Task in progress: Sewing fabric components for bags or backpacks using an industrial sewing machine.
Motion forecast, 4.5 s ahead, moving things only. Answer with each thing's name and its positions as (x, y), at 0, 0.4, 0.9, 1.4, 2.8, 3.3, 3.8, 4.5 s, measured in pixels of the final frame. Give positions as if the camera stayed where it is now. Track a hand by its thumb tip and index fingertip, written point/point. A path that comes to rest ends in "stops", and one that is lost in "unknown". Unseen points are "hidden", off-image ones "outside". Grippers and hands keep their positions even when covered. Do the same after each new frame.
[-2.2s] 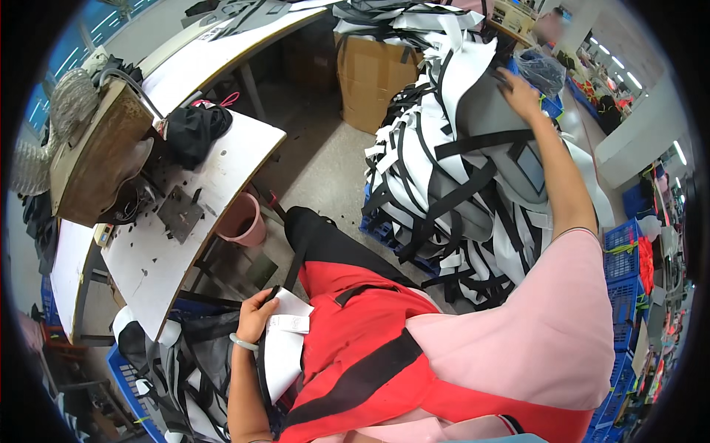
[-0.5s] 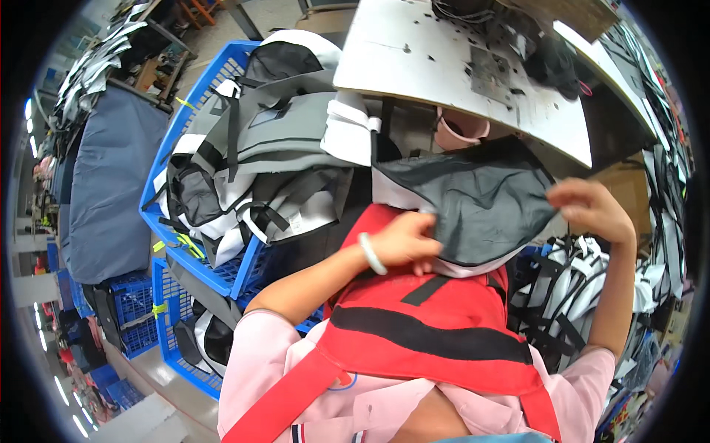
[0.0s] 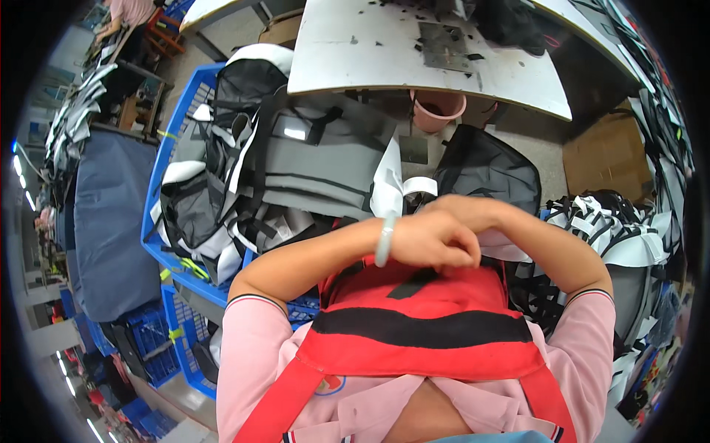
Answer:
gray and white panel with dark lining: (488, 181) (496, 178) (513, 201) (504, 163) (493, 101) (492, 148) (492, 145) (521, 294)
gray and white backpack panel: (322, 164) (324, 161) (359, 139) (373, 162) (366, 105) (352, 177) (392, 177) (447, 139)
gray and white backpack panel with straps: hidden hidden hidden hidden hidden (247, 144) (244, 157) (346, 176)
left hand: (463, 254)/(467, 258) (421, 216)/(417, 218) (433, 250)/(441, 228) (461, 111)/(454, 110) (430, 13)/(432, 15) (462, 192)/(469, 175) (278, 174)/(276, 161) (471, 268)/(487, 256)
right hand: (433, 251)/(424, 245) (447, 224)/(449, 218) (531, 252)/(540, 233) (491, 127)/(476, 129) (491, 39)/(489, 37) (485, 195)/(467, 183) (497, 186)/(479, 178) (521, 268)/(529, 242)

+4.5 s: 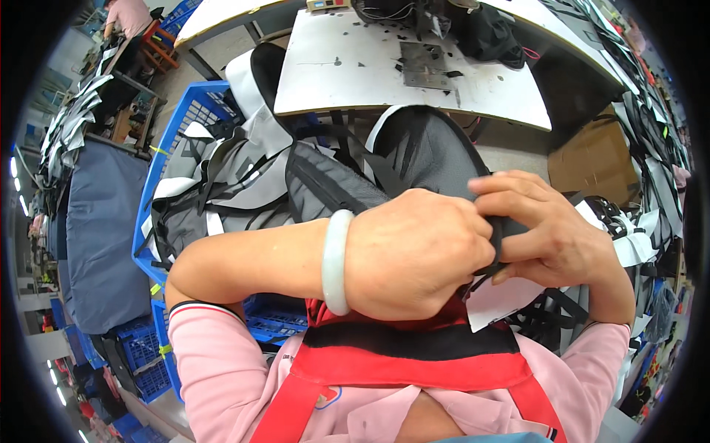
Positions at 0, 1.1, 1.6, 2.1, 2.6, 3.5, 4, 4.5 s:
gray and white panel with dark lining: (501, 301) (506, 131) (501, 109) (494, 92) (534, 177) (566, 401) (554, 403) (579, 419)
gray and white backpack panel: (427, 155) (485, 171) (487, 152) (487, 147) (521, 201) (561, 414) (567, 418) (578, 436)
gray and white backpack panel with straps: (327, 188) (384, 113) (388, 109) (390, 103) (405, 169) (418, 258) (410, 257) (416, 244)
left hand: (450, 276)/(465, 265) (435, 69)/(429, 68) (432, 55)/(424, 55) (426, 44)/(422, 43) (377, 113)/(372, 112) (432, 208)/(433, 199) (424, 214)/(424, 205) (442, 209)/(440, 205)
right hand: (502, 276)/(508, 250) (480, 99)/(483, 95) (475, 76)/(476, 78) (467, 63)/(467, 64) (527, 131)/(523, 122) outside (599, 382)/(599, 382) (594, 399)/(598, 398)

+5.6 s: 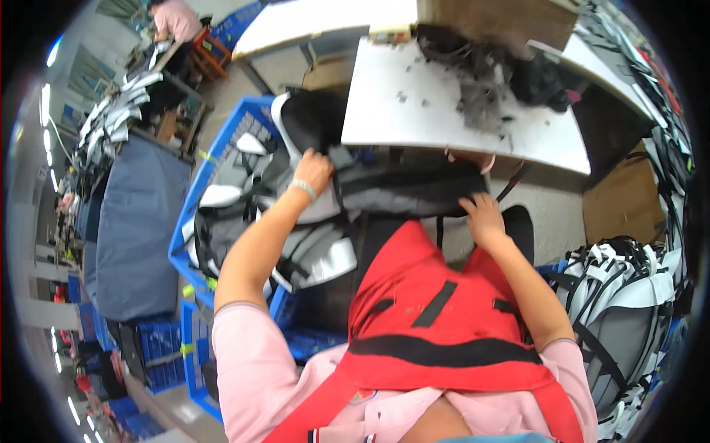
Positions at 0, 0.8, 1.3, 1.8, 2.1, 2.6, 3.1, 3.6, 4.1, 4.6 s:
gray and white backpack panel with straps: (410, 190) (539, 281) (526, 194) (522, 169) (517, 162) (546, 192) (493, 241) (516, 251) (546, 252) (531, 273)
gray and white backpack panel with straps: (300, 188) (394, 241) (436, 178) (440, 144) (437, 136) (415, 163) (311, 218) stops
left hand: (329, 177)/(329, 175) (520, 264)/(515, 257) (499, 140)/(496, 142) (488, 104)/(485, 106) (486, 94)/(482, 96) (473, 126)/(472, 129) (521, 316)/(520, 313) (423, 207)/(425, 202) (455, 218)/(466, 210) (461, 230)/(466, 223)
right hand: (465, 222)/(460, 203) (538, 257)/(527, 240) (523, 141)/(515, 146) (512, 104)/(505, 110) (508, 95)/(501, 100) (544, 118)/(541, 130) (478, 226)/(494, 214) (561, 254)/(567, 247) (601, 285)/(608, 268) (571, 336)/(584, 309)

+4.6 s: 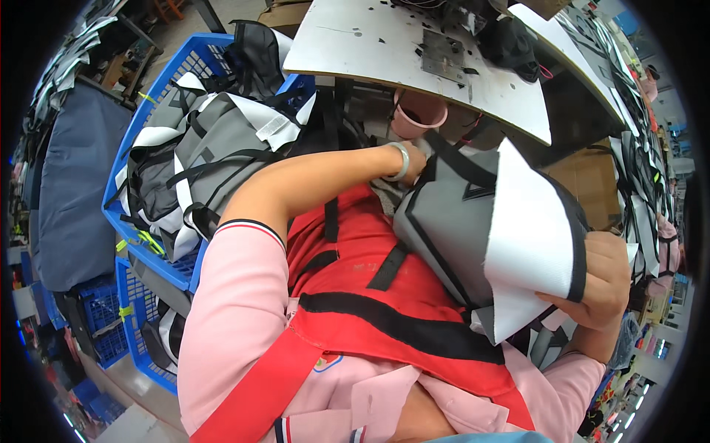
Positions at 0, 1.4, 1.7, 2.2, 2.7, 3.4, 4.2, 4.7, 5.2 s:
gray and white backpack panel with straps: (483, 227) (446, 172) (449, 160) (464, 188) (547, 230) (515, 286) (545, 219) (472, 275) (437, 237)
gray and white backpack panel with straps: (227, 150) (272, 165) (266, 157) (253, 178) (361, 179) (463, 192) (432, 173) (455, 196) (453, 182)
gray backpack panel with card window: hidden hidden hidden hidden hidden (312, 163) (312, 163) (312, 163) (304, 214)
left hand: (403, 177)/(409, 171) (333, 266)/(387, 243) (333, 223)/(359, 203) (317, 175)/(318, 164) (433, 244)/(425, 232) (397, 215)/(388, 206) (421, 195)/(397, 188) (399, 148)/(393, 139) (378, 215)/(376, 201)
right hand: (538, 301)/(554, 272) (541, 171)/(545, 180) (558, 172)/(554, 177) (598, 198)/(595, 209) (634, 210)/(626, 199) (545, 222)/(536, 208) (546, 187)/(549, 173) (430, 266)/(435, 252) (442, 229)/(443, 221)

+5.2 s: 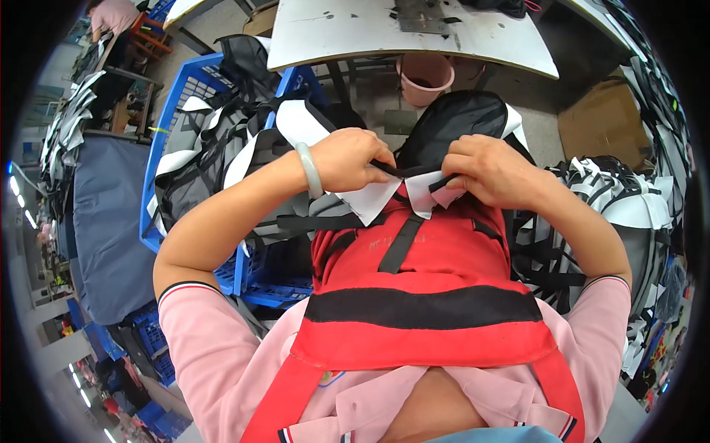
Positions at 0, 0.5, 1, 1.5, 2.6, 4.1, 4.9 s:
gray and white backpack panel with straps: (455, 194) (634, 185) (534, 158) (520, 126) (507, 92) (507, 163) (648, 237)
gray and white backpack panel with straps: (455, 133) (603, 104) (470, 134) (457, 112) (442, 94) (496, 104) (648, 218)
gray backpack panel with card window: (316, 194) (444, 103) (384, 118) (374, 89) (371, 73) (419, 152) (386, 178)
left hand: (392, 182)/(389, 170) outside (460, 33)/(456, 37) (435, 19)/(436, 25) outside/(418, 1) (477, 107)/(483, 82) (467, 159)/(469, 159)
right hand: (459, 185)/(458, 176) (652, 92)/(649, 80) (527, 61)/(537, 59) (490, 46)/(495, 45) (465, 10)/(467, 13) (566, 148)/(569, 141) (649, 289)/(646, 294)

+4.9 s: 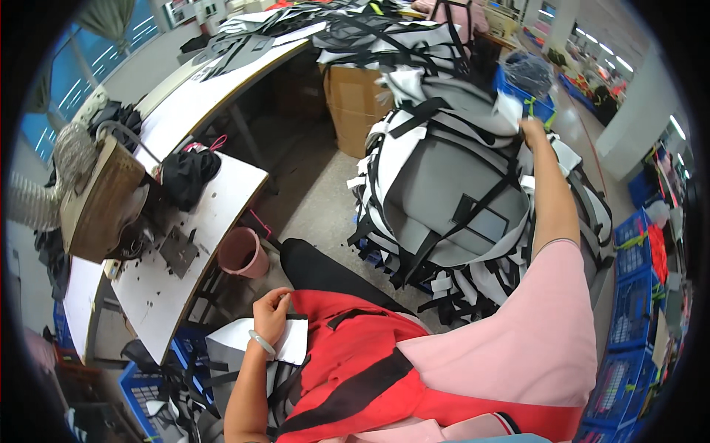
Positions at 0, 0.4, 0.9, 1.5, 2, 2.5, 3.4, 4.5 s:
gray and white backpack panel with straps: (455, 105) (433, 92) hidden hidden hidden hidden hidden hidden
gray and white backpack panel with straps: (438, 100) (421, 91) hidden hidden hidden hidden hidden hidden
gray backpack panel with card window: (261, 365) (257, 369) (244, 375) (284, 315) (288, 304) (267, 319) (244, 276) (246, 263)
gray backpack panel with card window: hidden hidden outside outside outside (200, 399) (178, 356) (175, 325)
left hand: (285, 298)/(287, 294) (292, 290)/(294, 287) (307, 329)/(304, 317) (246, 424)/(242, 420) (277, 404)/(259, 402) (266, 358)/(255, 367) (182, 290)/(187, 282) (162, 253)/(166, 251)
right hand: (502, 114)/(506, 118) (480, 69)/(480, 59) (280, 321)/(266, 307) (282, 229)/(274, 225) (275, 205)/(261, 194) (313, 217)/(295, 210) (197, 260)/(204, 252) (178, 234)/(188, 225)

